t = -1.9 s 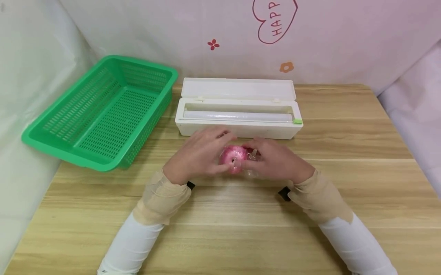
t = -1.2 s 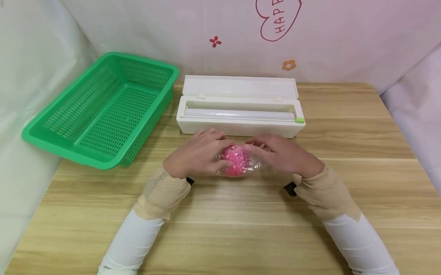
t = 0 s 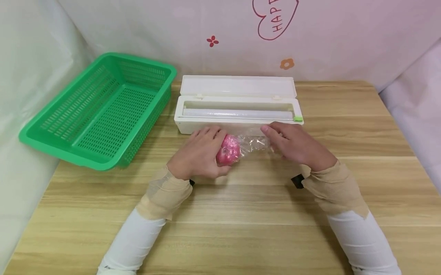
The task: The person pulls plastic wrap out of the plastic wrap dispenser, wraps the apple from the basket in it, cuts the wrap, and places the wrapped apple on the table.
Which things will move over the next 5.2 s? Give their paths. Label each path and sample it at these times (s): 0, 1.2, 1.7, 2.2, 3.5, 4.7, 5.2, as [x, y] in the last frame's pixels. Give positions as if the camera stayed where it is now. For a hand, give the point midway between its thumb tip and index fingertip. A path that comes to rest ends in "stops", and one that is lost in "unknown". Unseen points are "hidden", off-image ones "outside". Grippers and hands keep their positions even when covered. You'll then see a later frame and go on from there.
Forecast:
red apple: [228, 150] [216, 133] [222, 136] [232, 145] [236, 147] [251, 164] [246, 155]
clear plastic wrap sheet: [249, 144] [243, 124] [248, 127] [255, 137] [261, 138] [269, 151] [265, 139]
left hand: [234, 151] [226, 138] [229, 141] [242, 149] [249, 150] [261, 168] [256, 158]
right hand: [268, 133] [276, 120] [290, 100] [285, 114] [298, 113] [284, 117] [290, 105]

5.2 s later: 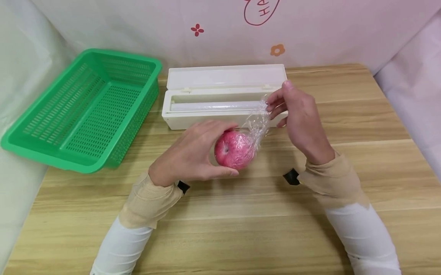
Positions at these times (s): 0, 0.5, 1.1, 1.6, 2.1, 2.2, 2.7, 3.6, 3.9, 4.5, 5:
red apple: [234, 150] [245, 162] [252, 171] [257, 170] [261, 171] [261, 168] [259, 157] [239, 126] [236, 121] [228, 128] [226, 127]
clear plastic wrap sheet: [254, 131] [263, 150] [263, 165] [266, 164] [267, 163] [267, 159] [256, 150] [240, 119] [238, 115] [229, 125] [228, 122]
left hand: [244, 152] [253, 166] [260, 178] [263, 175] [267, 168] [269, 167] [270, 161] [235, 129] [230, 116] [233, 128] [232, 129]
right hand: [277, 95] [274, 109] [257, 124] [260, 122] [258, 130] [258, 130] [259, 122] [253, 118] [242, 121] [236, 129] [236, 126]

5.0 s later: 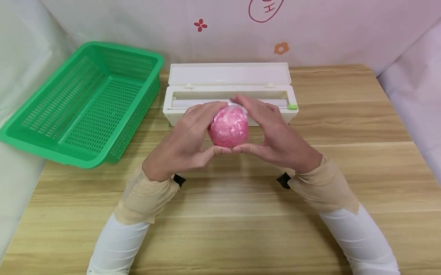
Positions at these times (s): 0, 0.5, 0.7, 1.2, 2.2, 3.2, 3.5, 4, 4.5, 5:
red apple: [229, 126] [228, 128] [230, 128] [232, 114] [228, 134] [240, 143] [243, 142] [247, 145] stops
clear plastic wrap sheet: [231, 121] [229, 125] [231, 125] [234, 108] [244, 128] [254, 134] [257, 133] [262, 133] stops
left hand: [235, 129] [236, 128] [235, 128] [226, 109] [235, 132] [248, 138] [253, 141] [258, 147] [258, 146] [257, 143]
right hand: [239, 125] [235, 130] [239, 127] [240, 120] [267, 101] [277, 106] [284, 105] [283, 104] [283, 102] [285, 108]

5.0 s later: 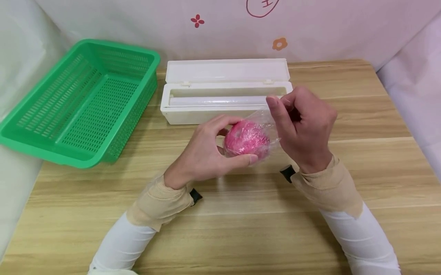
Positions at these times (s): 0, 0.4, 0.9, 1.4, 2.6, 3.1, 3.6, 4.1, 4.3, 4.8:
red apple: [247, 141] [245, 138] [239, 138] [219, 121] [214, 119] [214, 118] [224, 122] [227, 135] [228, 141] [232, 137]
clear plastic wrap sheet: [260, 132] [255, 133] [245, 136] [223, 118] [219, 118] [216, 117] [224, 120] [227, 135] [228, 141] [232, 136]
left hand: [256, 141] [253, 139] [251, 137] [230, 121] [233, 113] [227, 107] [230, 110] [237, 119] [239, 124] [237, 121]
right hand: [284, 106] [271, 117] [258, 125] [230, 130] [230, 119] [232, 112] [239, 104] [234, 111] [234, 114] [240, 103]

